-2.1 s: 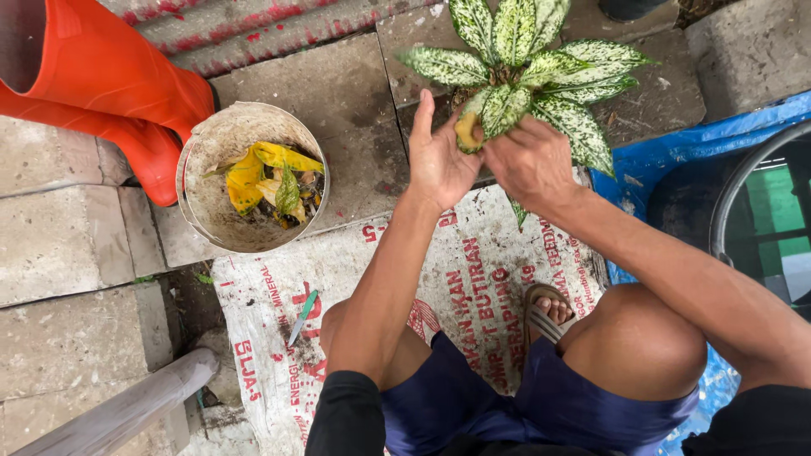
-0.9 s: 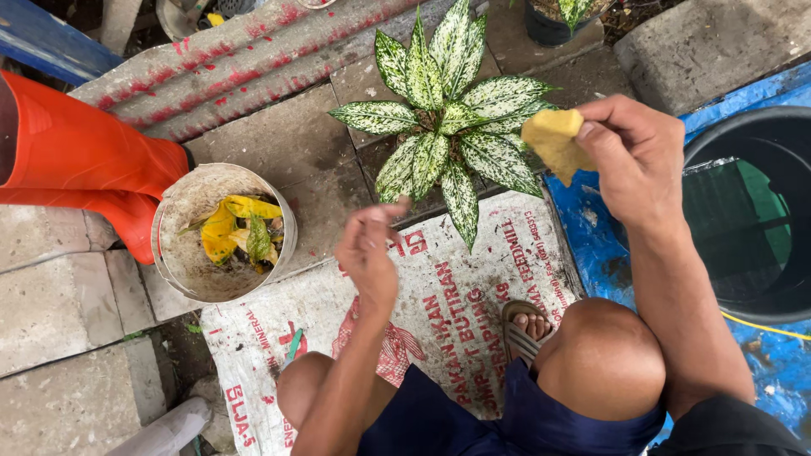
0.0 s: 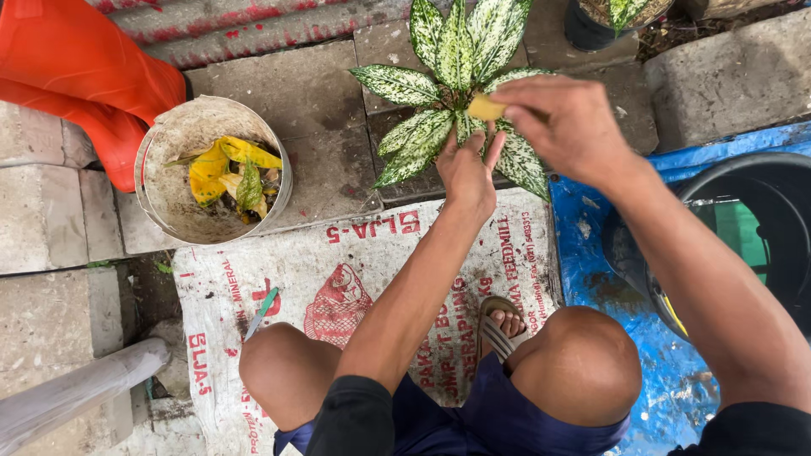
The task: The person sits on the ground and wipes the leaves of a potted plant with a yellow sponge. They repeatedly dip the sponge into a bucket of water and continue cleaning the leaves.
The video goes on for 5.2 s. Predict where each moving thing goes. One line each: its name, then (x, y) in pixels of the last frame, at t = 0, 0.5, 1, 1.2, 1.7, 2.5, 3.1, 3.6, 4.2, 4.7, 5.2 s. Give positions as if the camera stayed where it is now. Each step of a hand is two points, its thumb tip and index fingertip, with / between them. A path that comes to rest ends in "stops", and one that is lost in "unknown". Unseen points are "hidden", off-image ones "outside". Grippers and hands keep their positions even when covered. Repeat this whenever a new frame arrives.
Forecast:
yellow sponge: (488, 108) (468, 112) (464, 134) (470, 134) (576, 76) (477, 118) (558, 43) (473, 96) (466, 113) (495, 140) (581, 43)
left hand: (479, 135)/(470, 115) (461, 131)/(476, 120) (427, 119)/(471, 118) (425, 114)/(473, 112) (495, 159)/(497, 135) (451, 57)/(476, 102) (466, 86)/(514, 106) (487, 136)/(474, 110) (434, 114)/(475, 109) (440, 105)/(475, 116) (484, 125)/(472, 85)
right hand: (506, 111)/(498, 95) (488, 123)/(480, 115) (482, 142)/(476, 133) (488, 143)/(480, 134) (600, 75)/(593, 68) (479, 99)/(467, 103) (568, 33)/(559, 27) (490, 96)/(476, 89) (491, 114)/(479, 106) (522, 128)/(509, 120) (597, 27)/(598, 22)

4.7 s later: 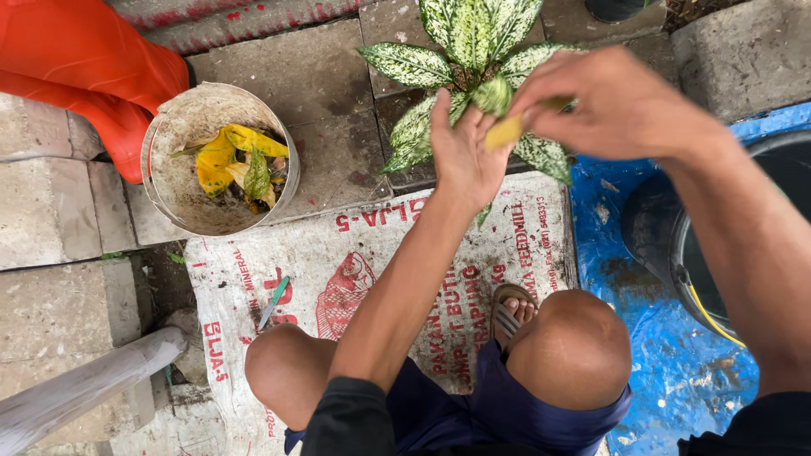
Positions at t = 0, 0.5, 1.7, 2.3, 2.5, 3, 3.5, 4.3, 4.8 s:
yellow sponge: (506, 130) (604, 21) hidden (488, 97) (490, 102) (520, 159) (627, 33) (488, 55) (457, 83)
left hand: (447, 92)/(486, 102) (494, 112)/(482, 70) (498, 73)/(538, 82) (483, 121)/(487, 102) (434, 101)/(497, 90) (443, 97)/(490, 103) (492, 118)/(478, 66) (445, 56)/(467, 63) (417, 51)/(475, 86)
right hand: (536, 118)/(522, 108) (622, 3)/outside unknown

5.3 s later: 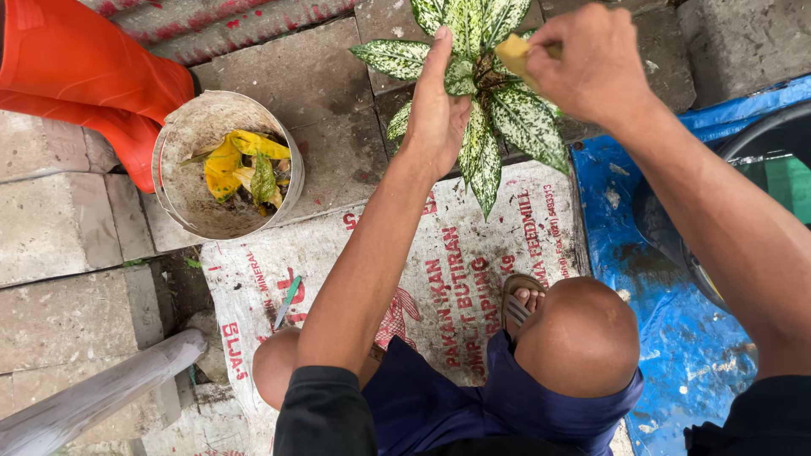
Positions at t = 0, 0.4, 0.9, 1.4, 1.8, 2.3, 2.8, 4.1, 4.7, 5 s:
yellow sponge: (516, 54) (465, 70) (456, 74) (468, 68) (447, 84) (451, 100) (453, 101) (487, 123) outside (791, 253)
left hand: (440, 39)/(430, 48) (427, 39)/(471, 57) (419, 41)/(474, 71) (417, 40)/(468, 62) (414, 42)/(463, 69) (415, 38)/(436, 58) (423, 38)/(450, 62) (421, 36)/(423, 45) (448, 169)/(458, 160) (409, 214)/(420, 215)
right hand: (522, 46)/(517, 36) (483, 90)/(470, 74) (486, 88)/(470, 74) (492, 79)/(479, 63) (474, 99)/(460, 82) (472, 100)/(456, 85) (471, 101)/(458, 86) (525, 101)/(508, 81) outside (766, 248)/(766, 241)

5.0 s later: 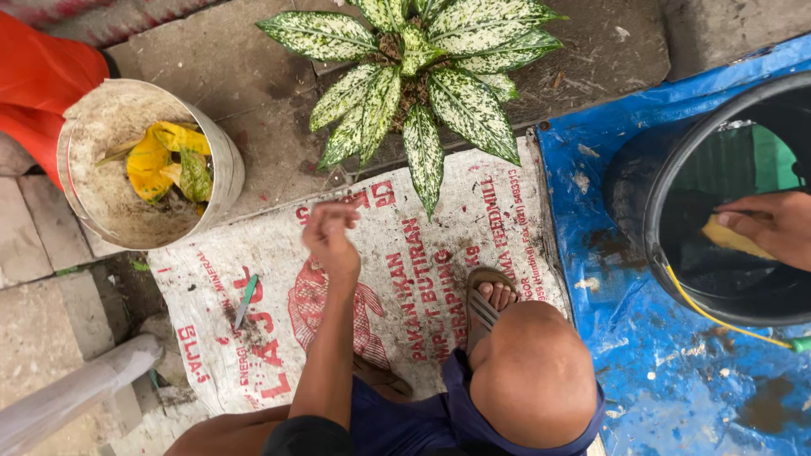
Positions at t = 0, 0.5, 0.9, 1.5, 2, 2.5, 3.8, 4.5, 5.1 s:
yellow sponge: (735, 236) (708, 226) (686, 233) (709, 278) stops
potted plant with speckled leaves: (405, 63) (405, 63) (398, 59) (397, 55) (453, 66) (415, 95) (432, 96) (413, 103) (407, 97)
left hand: (339, 205)/(353, 205) (390, 130)/(390, 127) (388, 105)/(398, 110) (385, 92)/(392, 92) (422, 89)/(456, 96) (412, 129)/(432, 133) (410, 133)/(445, 130) (393, 133)/(434, 119) (395, 139)/(432, 125)
right hand: (722, 222)/(724, 214) (700, 211)/(707, 202) (692, 218)/(699, 200) (702, 196)/(709, 190) (484, 130)/(488, 91) (497, 123)/(480, 97) (477, 169)/(516, 113) (507, 105)/(520, 67) (731, 139)/(732, 140)

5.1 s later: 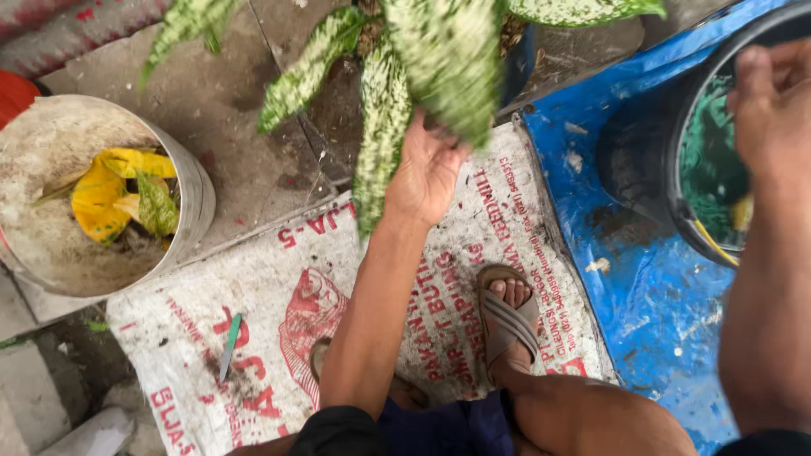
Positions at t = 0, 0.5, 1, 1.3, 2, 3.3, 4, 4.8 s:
potted plant with speckled leaves: (444, 44) (475, 54) (455, 41) (463, 45) (487, 27) (418, 46) (357, 55) (347, 49)
left hand: (413, 116)/(443, 100) (435, 107)/(470, 99) (446, 129)/(466, 122) (430, 131)/(469, 117) (414, 145)/(422, 124) (356, 131)/(381, 109) (295, 133)/(364, 92) (315, 132)/(358, 94)
right hand: (733, 71)/(731, 74) (697, 70)/(675, 66) (538, 59)/(537, 36) (542, 56)/(533, 41) (543, 36)/(528, 27) (501, 34)/(490, 40) (716, 98)/(713, 123) (438, 60)/(433, 27)

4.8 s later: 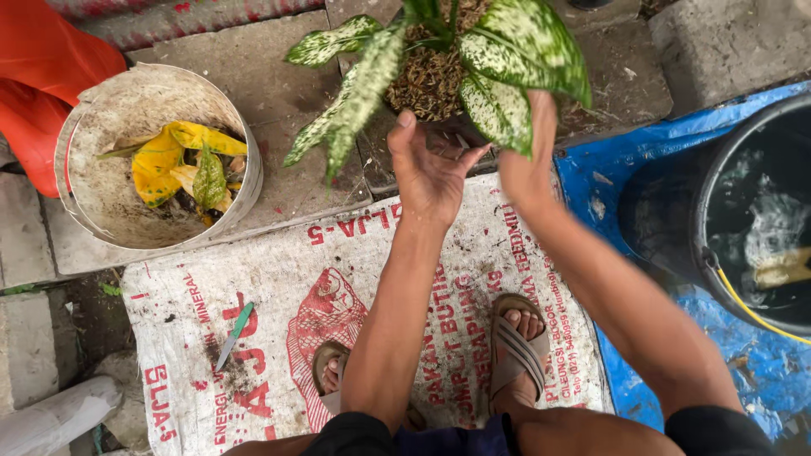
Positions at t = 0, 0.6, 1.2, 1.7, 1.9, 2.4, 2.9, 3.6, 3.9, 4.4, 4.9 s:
potted plant with speckled leaves: (444, 63) (462, 72) (533, 67) (502, 61) (482, 78) (520, 56) (480, 69) (454, 75) (432, 51) (461, 54) (461, 59)
left hand: (406, 123)/(437, 105) (413, 137)/(428, 123) (434, 128)/(456, 121) (421, 121)/(462, 112) (428, 137)/(457, 118) (422, 131)/(431, 100) (455, 129)/(467, 122) (422, 135)/(448, 113) (384, 104)/(437, 83) (409, 101)/(440, 87) (429, 105)/(457, 100)
right hand: (520, 87)/(516, 62) (530, 101)/(536, 62) (598, 56)/(567, 44) (585, 119)/(592, 56) (615, 91)/(583, 33) (628, 46)/(595, 19) (577, 120)/(564, 87) (515, 127)/(499, 128) (723, 161)/(715, 159) (734, 129)/(726, 121) (543, 85)/(545, 33)

